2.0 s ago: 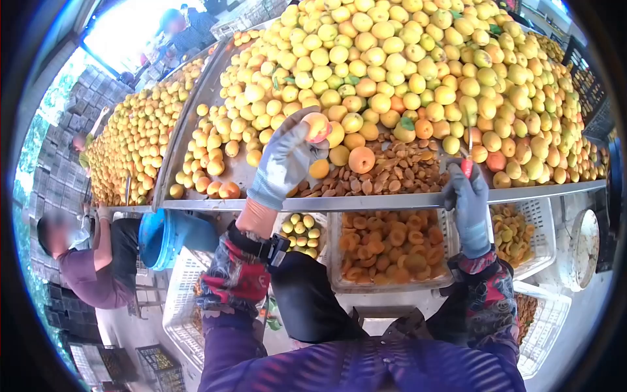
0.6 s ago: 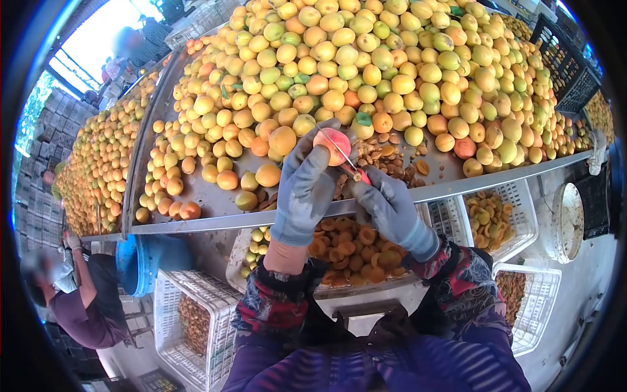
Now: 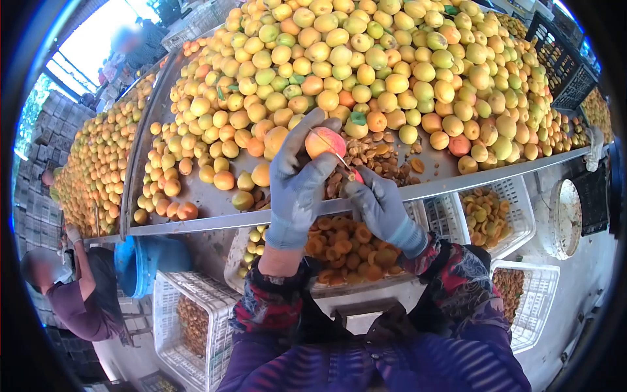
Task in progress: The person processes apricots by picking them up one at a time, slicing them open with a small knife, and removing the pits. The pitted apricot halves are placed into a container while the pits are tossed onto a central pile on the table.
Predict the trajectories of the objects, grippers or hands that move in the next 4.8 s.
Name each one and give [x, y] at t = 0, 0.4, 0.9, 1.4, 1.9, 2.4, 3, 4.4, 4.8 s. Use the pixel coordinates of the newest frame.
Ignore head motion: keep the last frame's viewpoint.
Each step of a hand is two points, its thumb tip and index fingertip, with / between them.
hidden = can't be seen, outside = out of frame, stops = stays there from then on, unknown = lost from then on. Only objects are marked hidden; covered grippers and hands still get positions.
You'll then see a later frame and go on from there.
red-handled knife: [350, 170] [353, 169] [358, 168] [355, 171] [356, 173] [373, 168] [379, 148] [448, 114] [455, 110]
red-blushed apricot: [325, 144] [331, 146] [335, 144] [331, 149] [328, 150] [326, 145] [364, 170] [355, 177] [368, 183]
left hand: [327, 148]/[325, 117] [330, 156]/[328, 127] [325, 150]/[334, 126] [332, 159]/[324, 127] [343, 165]/[322, 129] [332, 160]/[318, 126] [352, 167]/[357, 150] [344, 163]/[359, 164] [355, 171]/[362, 169]
right hand: [349, 188]/[348, 190] [349, 183]/[357, 186] [355, 180]/[364, 184] [354, 186]/[363, 192] [358, 187]/[358, 189] [373, 190]/[363, 187] [369, 170]/[362, 160] [424, 127]/[403, 132] [450, 115]/[415, 116]

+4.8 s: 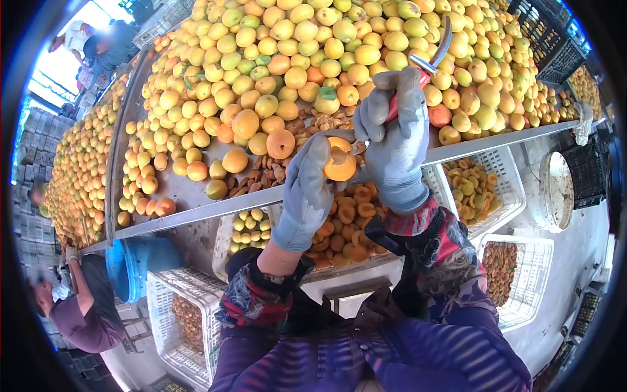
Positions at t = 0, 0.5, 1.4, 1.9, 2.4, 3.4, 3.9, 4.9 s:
red-handled knife: [425, 71] [407, 73] [401, 86] [314, 131] [359, 100] [307, 158] [312, 145] [308, 146]
red-blushed apricot: [338, 160] [339, 158] [340, 153] [320, 163] hidden hidden hidden hidden
pale orange apricot: [280, 144] [280, 144] [280, 144] [280, 144] [280, 144] [260, 134] [234, 131] [150, 188]
left hand: [323, 147]/[331, 145] [334, 163]/[326, 133] [313, 135]/[330, 134] [293, 134]/[316, 134] [299, 148]/[289, 125] [285, 150]/[270, 104] [205, 130]/[245, 110] [161, 188]/[142, 180]
right hand: [419, 76]/[380, 80] [405, 83]/[369, 93] [401, 84]/[372, 92] [317, 153]/[320, 133] [352, 121]/[360, 115] [317, 167]/[316, 187] [330, 155]/[312, 171] [312, 158]/[312, 170]

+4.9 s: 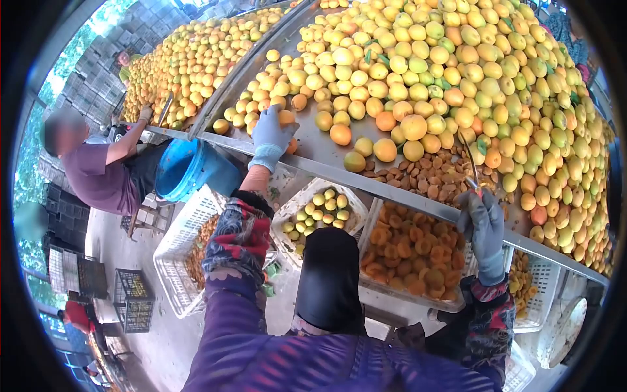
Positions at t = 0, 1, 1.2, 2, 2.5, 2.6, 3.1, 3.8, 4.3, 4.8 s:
red-handled knife: [475, 183] [485, 184] [497, 181] [492, 199] [479, 199] stops
orange-red apricot: [340, 134] [346, 136] [351, 124] [481, 165] [472, 171] [479, 169] stops
left hand: [295, 126]/[280, 106] [345, 144]/[350, 123] [353, 129]/[349, 113] [481, 185]/[487, 146] [474, 189]/[479, 151] [483, 186]/[484, 148] [485, 193]/[481, 146] [482, 177]/[483, 154] [485, 176]/[487, 153] [475, 172]/[481, 155]
right hand: [477, 195]/[463, 202] [481, 194]/[469, 199] [495, 193]/[483, 191] [491, 211]/[485, 221] [476, 210]/[475, 218] stops

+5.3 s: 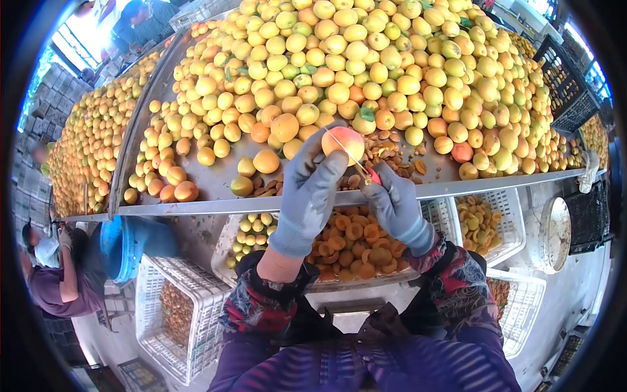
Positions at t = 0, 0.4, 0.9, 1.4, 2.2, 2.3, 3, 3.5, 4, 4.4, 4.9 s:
red-handled knife: [367, 173] [369, 176] [397, 141] [412, 133] [399, 142] [400, 140] [385, 151] [377, 157] [410, 131] [392, 205] [400, 147]
orange-red apricot: [343, 145] [342, 147] [376, 161] [349, 167] [378, 173] [378, 174] [371, 168] [376, 173] [386, 152] [380, 228] hidden
left hand: [342, 158]/[342, 127] [345, 155]/[328, 120] [375, 169]/[376, 142] [329, 149]/[362, 155] [368, 163]/[374, 155] [366, 162]/[376, 154] [348, 159]/[366, 155] [370, 171]/[369, 155] [346, 155]/[355, 142] [303, 135]/[297, 115] [283, 114]/[290, 110]
right hand: [365, 184]/[373, 188] [365, 189]/[371, 194] [376, 171]/[379, 144] [406, 152]/[386, 159] [394, 165]/[379, 169] [393, 165]/[376, 168] [372, 186]/[378, 170] [375, 188]/[389, 165] [389, 158]/[389, 150] [394, 223]/[384, 215] [406, 163]/[387, 169]

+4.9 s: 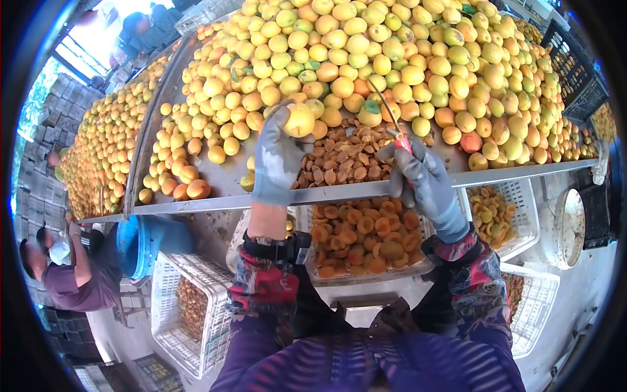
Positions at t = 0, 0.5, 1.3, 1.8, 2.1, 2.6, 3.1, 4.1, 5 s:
red-handled knife: [400, 137] [366, 159] [366, 163] [367, 164] [368, 162] [371, 163] [370, 166] [390, 153] [408, 129]
large yellow apricot: [298, 120] [331, 132] [341, 135] [340, 138] [345, 134] [346, 137] [341, 136] [333, 130] [368, 156]
left hand: [284, 111]/[292, 106] [310, 129]/[336, 112] [349, 145]/[337, 107] [357, 153]/[336, 112] [340, 148]/[360, 125] [336, 145]/[353, 120] [341, 151]/[342, 119] [333, 140]/[323, 107] [326, 130]/[367, 130]
right hand: [405, 153]/[388, 160] [373, 177]/[368, 190] [368, 178]/[367, 190] [375, 178]/[370, 192] [370, 174]/[373, 186] [375, 176]/[375, 190] [374, 177]/[374, 191] [382, 174]/[380, 184] [393, 160]/[384, 143]

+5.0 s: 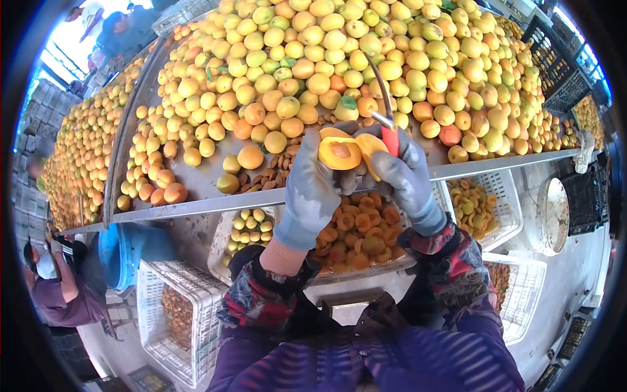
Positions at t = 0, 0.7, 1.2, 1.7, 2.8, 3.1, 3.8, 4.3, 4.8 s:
red-handled knife: [387, 122] [468, 111] [410, 134] [422, 108] [364, 123] [378, 118] [365, 124] [348, 154] [346, 159]
large yellow apricot: [346, 152] [369, 164] [359, 163] [359, 161] [358, 181] hidden hidden hidden hidden
yellow apricot with red patches: [243, 128] [243, 128] [243, 128] [243, 128] [243, 128] [243, 128] [234, 125] [293, 125] [310, 130]
left hand: [302, 127]/[344, 125] [372, 180]/[377, 140] [371, 185]/[370, 148] [373, 181]/[371, 136] [335, 145]/[345, 170] [376, 198]/[379, 182] [235, 125]/[225, 121] [297, 138]/[285, 100] [331, 151]/[306, 106]
right hand: [373, 155]/[362, 138] [455, 113]/[419, 121] [425, 111]/[392, 119] [429, 101]/[398, 114] [346, 145]/[351, 136] [367, 133]/[367, 129] [357, 137]/[356, 137] [355, 172]/[346, 180] [352, 172]/[344, 182]

